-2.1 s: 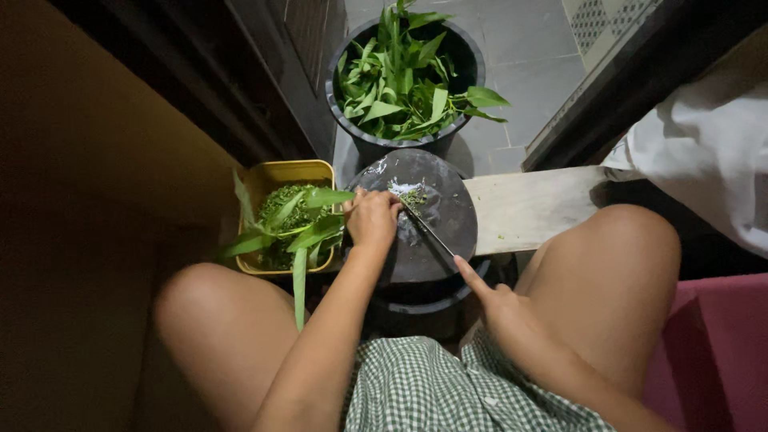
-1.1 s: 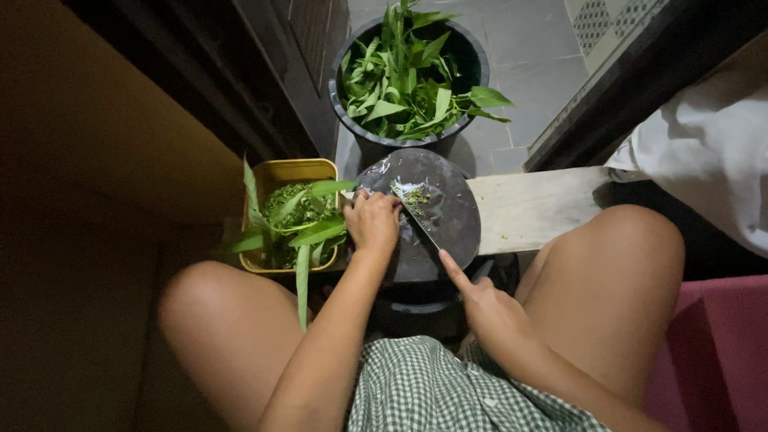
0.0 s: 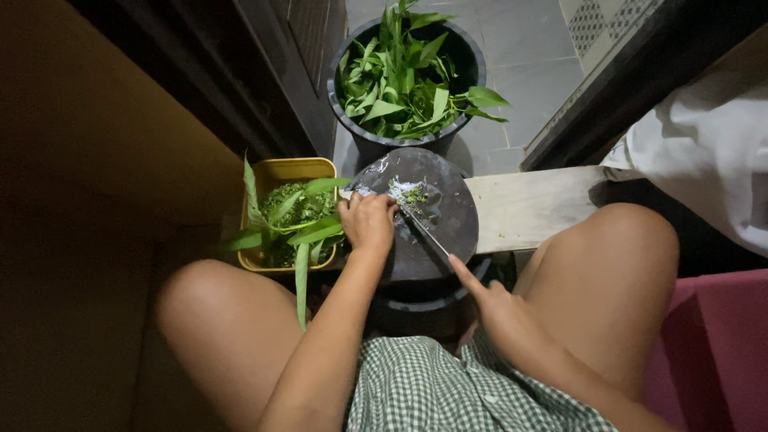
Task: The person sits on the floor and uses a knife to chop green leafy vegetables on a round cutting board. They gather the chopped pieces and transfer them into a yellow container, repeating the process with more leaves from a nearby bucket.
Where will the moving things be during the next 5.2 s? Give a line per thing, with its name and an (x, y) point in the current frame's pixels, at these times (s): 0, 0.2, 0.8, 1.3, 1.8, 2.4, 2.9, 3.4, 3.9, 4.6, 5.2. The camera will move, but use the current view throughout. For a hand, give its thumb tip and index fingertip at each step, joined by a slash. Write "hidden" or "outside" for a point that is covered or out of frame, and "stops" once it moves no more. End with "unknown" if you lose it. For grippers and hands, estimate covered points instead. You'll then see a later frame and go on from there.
kitchen knife: (432, 238) (431, 242) (431, 244) (417, 225) (425, 238) (428, 241) (426, 220) (424, 234) (426, 233) (428, 233) (421, 222)
right hand: (492, 310)/(458, 256) (491, 317)/(456, 264) (493, 317)/(457, 263) (457, 287)/(436, 237) (478, 306)/(447, 256) (484, 310)/(453, 259) (468, 283)/(446, 232) (472, 298)/(446, 251) (469, 296)/(448, 247) (470, 297)/(450, 245) (458, 282)/(439, 231)

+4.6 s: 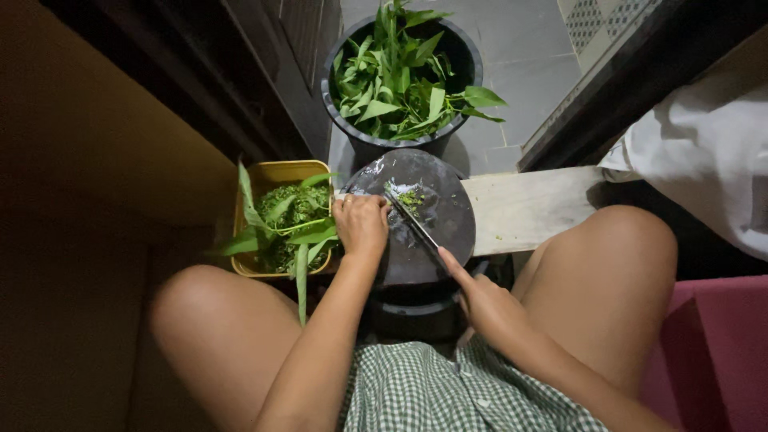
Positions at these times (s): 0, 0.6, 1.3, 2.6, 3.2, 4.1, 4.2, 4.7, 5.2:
kitchen knife: (424, 234) (416, 223) (417, 224) (429, 239) (430, 242) (444, 244) (443, 242) (412, 225) (425, 241)
right hand: (466, 298)/(445, 246) (454, 283)/(434, 233) (457, 286)/(436, 236) (481, 313)/(452, 259) (483, 311)/(455, 258) (490, 306)/(467, 256) (492, 308)/(468, 255) (457, 285)/(432, 237) (476, 309)/(450, 256)

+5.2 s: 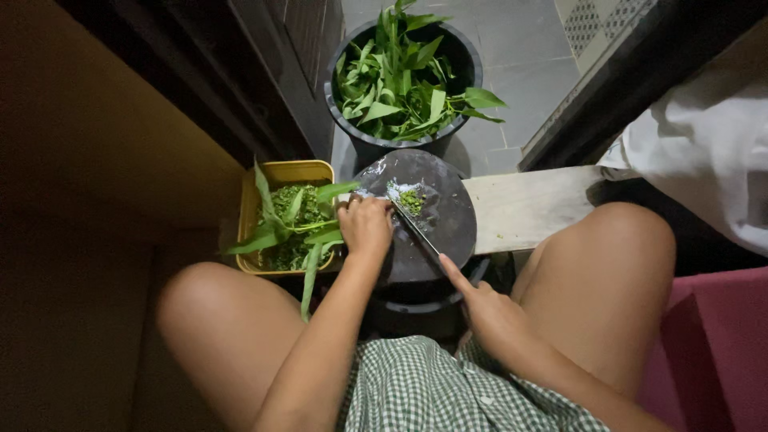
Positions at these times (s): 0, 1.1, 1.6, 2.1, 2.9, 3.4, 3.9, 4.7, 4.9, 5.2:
kitchen knife: (425, 240) (411, 230) (432, 232) (413, 224) (426, 237) (440, 246) (421, 235) (424, 235) (417, 229) (440, 244)
right hand: (475, 307)/(449, 255) (464, 297)/(434, 247) (472, 302)/(456, 248) (460, 293)/(433, 238) (484, 305)/(450, 253) (483, 307)/(463, 256) (470, 300)/(442, 247) (477, 299)/(445, 247) (473, 293)/(442, 242) (491, 312)/(467, 259)

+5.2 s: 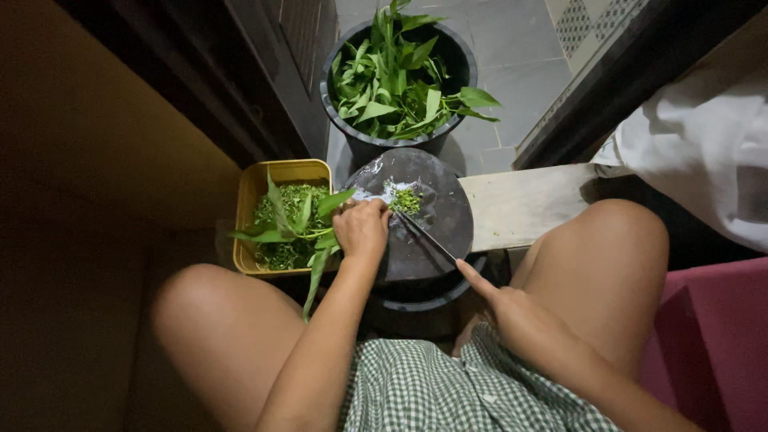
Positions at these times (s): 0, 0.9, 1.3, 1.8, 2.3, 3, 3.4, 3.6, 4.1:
kitchen knife: (438, 245) (437, 245) (434, 239) (417, 226) (426, 237) (431, 240) (412, 226) (427, 238) (418, 233)
right hand: (490, 311)/(465, 259) (482, 301)/(460, 250) (478, 307)/(460, 255) (466, 290)/(440, 238) (479, 303)/(453, 255) (480, 309)/(459, 255) (462, 289)/(434, 240) (480, 300)/(453, 249) (472, 295)/(440, 245)

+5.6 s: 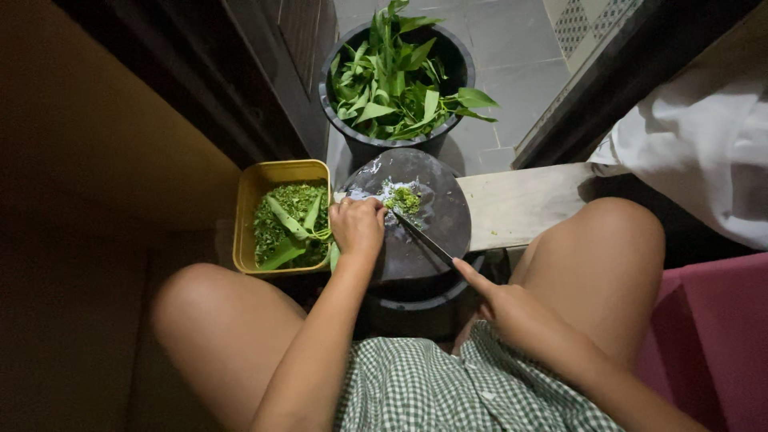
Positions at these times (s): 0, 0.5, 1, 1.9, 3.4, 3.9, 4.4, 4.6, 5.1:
kitchen knife: (434, 247) (409, 230) (435, 243) (434, 238) (417, 226) (429, 239) (427, 235) (438, 244) (424, 233)
right hand: (484, 311)/(461, 256) (465, 290)/(428, 240) (484, 306)/(462, 255) (471, 299)/(456, 249) (462, 290)/(439, 238) (472, 303)/(455, 254) (473, 295)/(450, 247) (484, 314)/(464, 261) (476, 295)/(447, 244)

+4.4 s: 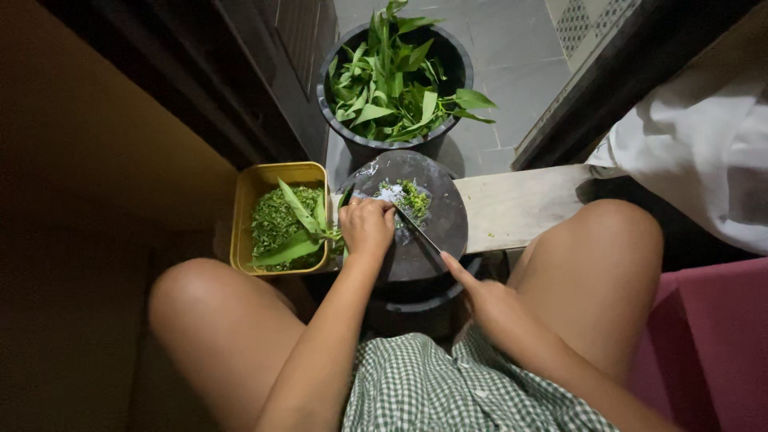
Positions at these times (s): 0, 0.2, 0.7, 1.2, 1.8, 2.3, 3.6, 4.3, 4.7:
kitchen knife: (426, 238) (437, 247) (423, 236) (439, 248) (422, 233) (430, 244) (424, 241) (428, 246) (419, 238)
right hand: (472, 298)/(449, 250) (482, 318)/(463, 264) (475, 299)/(446, 248) (487, 317)/(464, 265) (474, 299)/(445, 247) (488, 316)/(455, 261) (485, 303)/(447, 253) (483, 314)/(455, 261) (471, 299)/(441, 250)

